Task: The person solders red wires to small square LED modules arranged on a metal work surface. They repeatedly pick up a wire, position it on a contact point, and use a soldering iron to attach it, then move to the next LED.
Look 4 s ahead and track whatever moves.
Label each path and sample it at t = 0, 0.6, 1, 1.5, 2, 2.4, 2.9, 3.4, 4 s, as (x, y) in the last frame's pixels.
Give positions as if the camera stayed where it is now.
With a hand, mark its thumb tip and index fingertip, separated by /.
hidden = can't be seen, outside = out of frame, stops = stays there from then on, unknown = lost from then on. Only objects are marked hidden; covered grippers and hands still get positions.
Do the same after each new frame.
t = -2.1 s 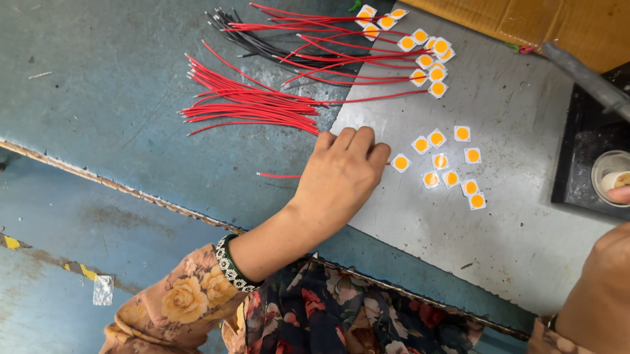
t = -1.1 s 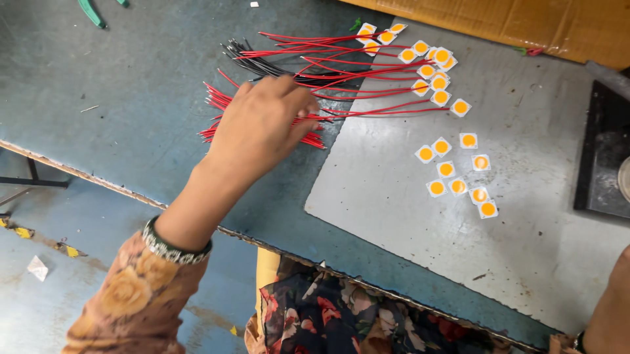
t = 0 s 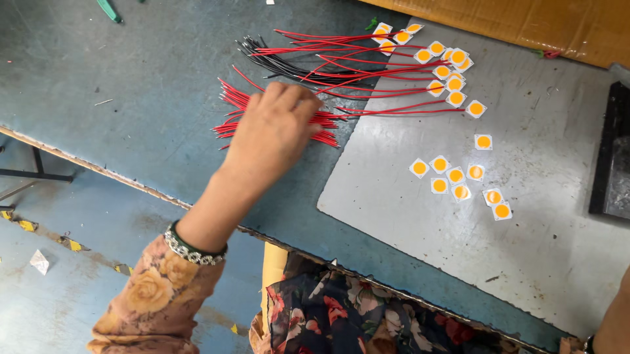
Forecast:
blue soldering iron: (621, 73) (618, 96) (617, 99) (609, 99) (585, 192) (544, 233) (499, 238) (501, 237) (518, 233)
red wire: (254, 85) (290, 105) (344, 147) (343, 171) (320, 170) (312, 184) stops
square LED module: (419, 168) (419, 168) (419, 168) (386, 184) (393, 196) stops
left hand: (322, 128)/(323, 103) (281, 123)/(282, 108) (379, 164)/(376, 147) (391, 193)/(378, 172) (361, 180)/(372, 173) (362, 192)/(362, 185) (362, 188)/(358, 180) stops
right hand: (628, 175)/outside outside outside outside outside (611, 236)/(623, 234) (559, 261)/(544, 232) (550, 258)/(549, 240) (588, 251)/(565, 236)

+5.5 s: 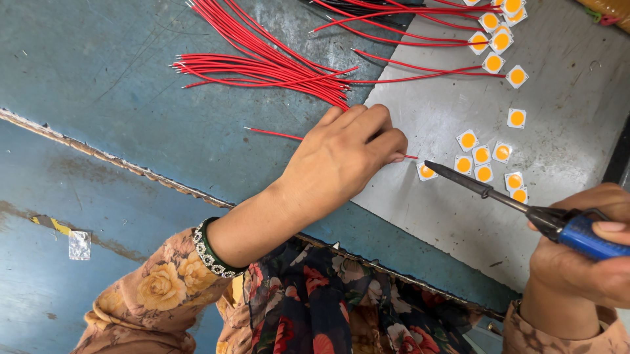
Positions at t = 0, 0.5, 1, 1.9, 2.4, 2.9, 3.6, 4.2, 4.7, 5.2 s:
blue soldering iron: (546, 219) (537, 221) (526, 228) (523, 240) (536, 236) (561, 231) outside outside outside outside
red wire: (332, 145) (331, 143) (330, 145) (332, 147) (332, 148) (336, 147) (344, 144) stops
left hand: (398, 160)/(393, 151) (386, 158)/(400, 148) (388, 158)/(397, 149) (388, 161)/(397, 153) (395, 164)/(404, 153) (412, 167)/(399, 153) (407, 160)/(410, 151) stops
right hand: (602, 236)/(606, 212) (591, 241)/(605, 253) (593, 256)/(573, 228) (553, 250)/(566, 241) (533, 254)/(582, 236) (561, 247)/(582, 235) outside outside outside outside

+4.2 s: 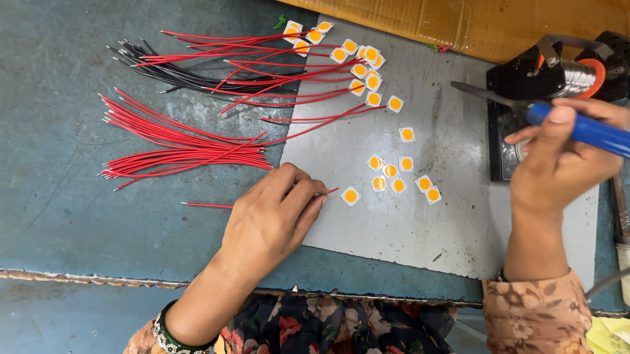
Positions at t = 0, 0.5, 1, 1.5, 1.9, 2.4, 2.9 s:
blue soldering iron: (539, 112) (533, 112) (541, 108) (565, 91) (502, 224) (473, 234) (463, 236)
right hand: (561, 119)/(560, 110) (541, 108)/(544, 110) (563, 117)/(561, 108) (617, 159)/(589, 167) (568, 246)/(528, 231) (545, 221)/(550, 214) (468, 240)/(474, 249)

